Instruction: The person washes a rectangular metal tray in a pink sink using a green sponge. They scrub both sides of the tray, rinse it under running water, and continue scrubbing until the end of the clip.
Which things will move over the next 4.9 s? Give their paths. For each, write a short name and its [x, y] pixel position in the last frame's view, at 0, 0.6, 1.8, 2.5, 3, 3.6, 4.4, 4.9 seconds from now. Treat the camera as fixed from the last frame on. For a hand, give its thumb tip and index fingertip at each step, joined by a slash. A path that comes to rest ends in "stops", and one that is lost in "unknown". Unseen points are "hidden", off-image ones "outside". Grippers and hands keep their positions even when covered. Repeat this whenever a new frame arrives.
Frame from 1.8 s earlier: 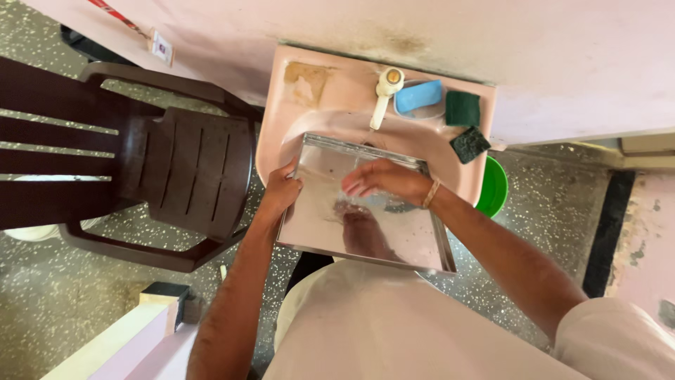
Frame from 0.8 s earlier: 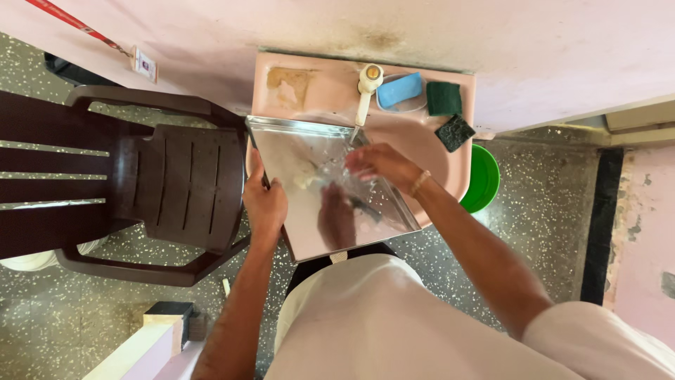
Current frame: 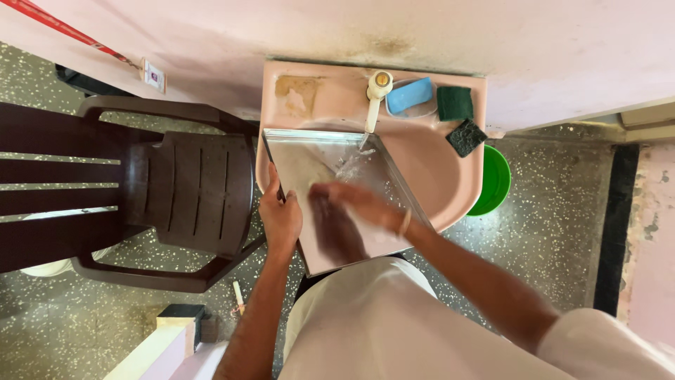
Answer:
rectangular metal tray: [340, 197] [345, 206] [330, 201] [325, 201] [330, 203] [328, 209] [353, 197] [371, 173]
cream tap knob with gold cap: [382, 80] [382, 80] [382, 80] [382, 80] [382, 80] [375, 80] [398, 78] [398, 78]
left hand: [292, 195]/[272, 166] [291, 203]/[272, 173] [296, 212]/[268, 196] [293, 215]/[270, 202] [296, 215]/[273, 204] [296, 218]/[280, 209] [294, 204]/[291, 209] [283, 148]/[311, 174]
right hand: [335, 194]/[319, 189] [366, 192]/[364, 177] [400, 176]/[392, 177] [361, 122]/[359, 126] [392, 204]/[382, 206] [367, 91]/[376, 85] [433, 215]/[428, 189] [441, 187]/[476, 184]

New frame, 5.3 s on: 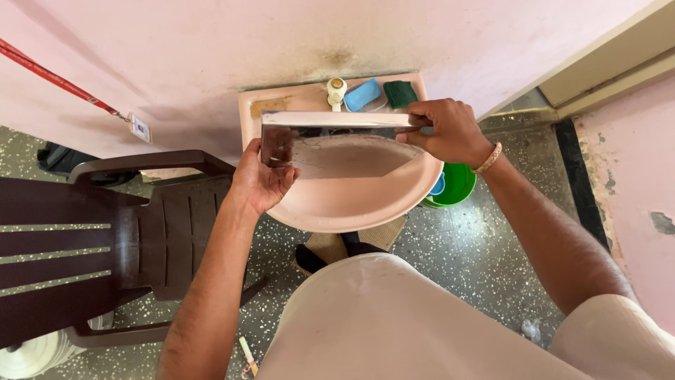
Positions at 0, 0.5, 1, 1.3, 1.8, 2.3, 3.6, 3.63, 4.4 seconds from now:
rectangular metal tray: [343, 142] [350, 182] [355, 191] [351, 184] [340, 180] [345, 183] [336, 181] [338, 181] [343, 175]
worn dark green scouring pad: [418, 122] [418, 122] [418, 122] [418, 122] [418, 122] [425, 131] [356, 122] [350, 130] [282, 181]
left hand: [260, 137]/[289, 152] [277, 179]/[279, 181] [290, 186]/[289, 197] [294, 175]/[288, 190] [287, 165]/[285, 169] [288, 170]/[285, 171] [271, 166]/[275, 178] [270, 166]/[274, 176] [265, 165]/[275, 167]
right hand: [400, 139]/[428, 130] [406, 190]/[401, 183] [391, 228]/[386, 224] [383, 240]/[379, 230] [371, 239]/[372, 228] [430, 141]/[431, 129] [368, 119]/[370, 110] [361, 125]/[362, 115] [288, 182]/[278, 175]

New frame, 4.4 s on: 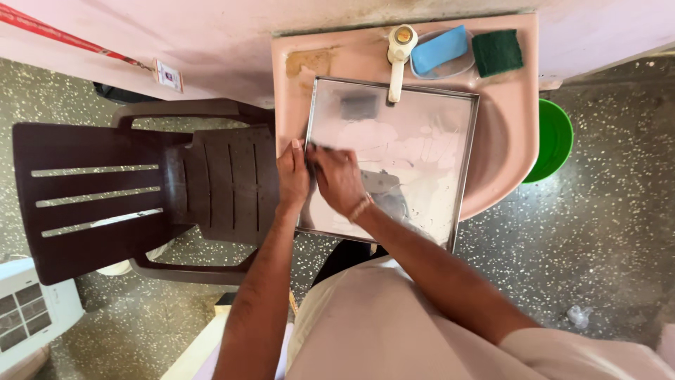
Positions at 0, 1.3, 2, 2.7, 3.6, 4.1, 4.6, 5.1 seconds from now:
worn dark green scouring pad: [315, 156] [331, 110] [321, 172] [321, 140] [319, 121] [317, 145] [314, 166] [318, 112]
right hand: [319, 167]/[307, 158] [340, 141]/[318, 118] [335, 194]/[319, 175] [341, 170]/[322, 133] [334, 171]/[319, 133] [332, 179]/[315, 141] [317, 180]/[308, 155] [321, 135]/[316, 121]

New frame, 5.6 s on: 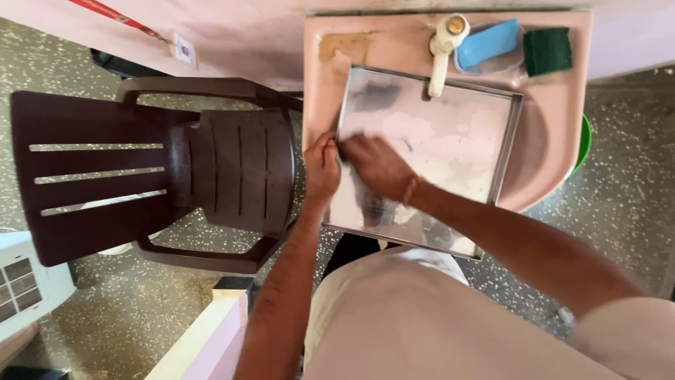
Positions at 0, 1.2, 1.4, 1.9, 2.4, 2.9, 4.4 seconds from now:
rectangular metal tray: [422, 160] [419, 154] [421, 154] [414, 154] [414, 149] [410, 151] [422, 154]
worn dark green scouring pad: [350, 147] [350, 140] [350, 173] [356, 105] [366, 89] [346, 156] [354, 117]
right hand: [356, 154]/[343, 140] [364, 165]/[342, 140] [364, 180]/[345, 173] [366, 136]/[350, 119] [379, 129]/[361, 108] [367, 184]/[348, 173] [357, 131]/[352, 128]

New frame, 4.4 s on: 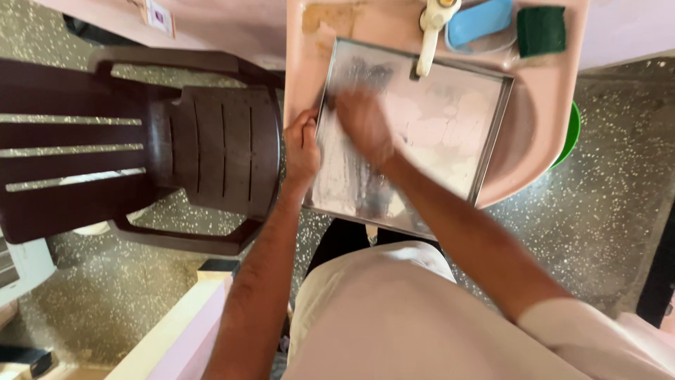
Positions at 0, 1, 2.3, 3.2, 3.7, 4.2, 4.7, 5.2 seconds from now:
worn dark green scouring pad: [337, 99] [345, 91] [331, 203] [351, 202] [340, 200] [350, 200] [363, 206] [442, 128]
left hand: [310, 121]/[319, 113] [308, 122]/[320, 117] [315, 118]/[312, 118] [317, 115]/[314, 116] [316, 112]/[316, 114] [318, 116]/[318, 116] [320, 115]/[320, 119] [325, 120]/[329, 111]
right hand: [340, 114]/[335, 111] [337, 102]/[337, 98] [343, 215]/[333, 214] [356, 219]/[346, 213] [341, 214]/[329, 208] [357, 219]/[346, 213] [372, 220]/[361, 215] [426, 144]/[429, 148]

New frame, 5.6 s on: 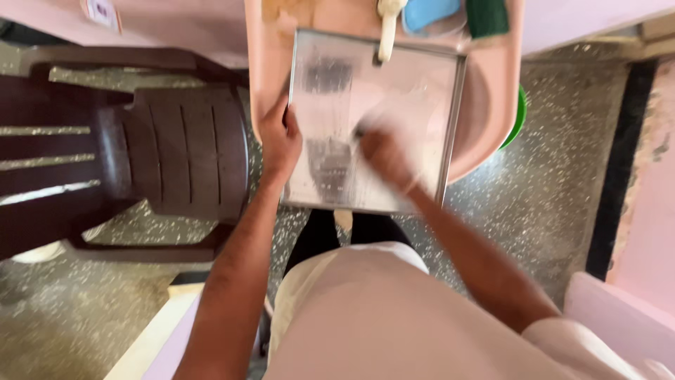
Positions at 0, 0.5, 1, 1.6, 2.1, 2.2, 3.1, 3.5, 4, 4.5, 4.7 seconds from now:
rectangular metal tray: [371, 123] [376, 124] [375, 129] [374, 137] [369, 167] [368, 167] [375, 164] stops
worn dark green scouring pad: [364, 131] [367, 123] [393, 59] [363, 56] [435, 111] [424, 104] [432, 113] [318, 92] [423, 114] [325, 94] [388, 109]
left hand: [290, 102]/[293, 96] [290, 105]/[290, 80] [289, 107]/[288, 75] [289, 109]/[288, 84] [291, 135]/[290, 116] [293, 135]/[291, 117] [301, 132]/[298, 141] stops
right hand: [361, 121]/[364, 128] [368, 121]/[369, 127] [343, 84]/[383, 59] [342, 96]/[356, 53] [423, 125]/[436, 103] [414, 124]/[423, 99] [424, 127]/[430, 110] [315, 116]/[316, 91] [412, 140]/[419, 113] [334, 117]/[334, 86] [391, 137]/[392, 120]

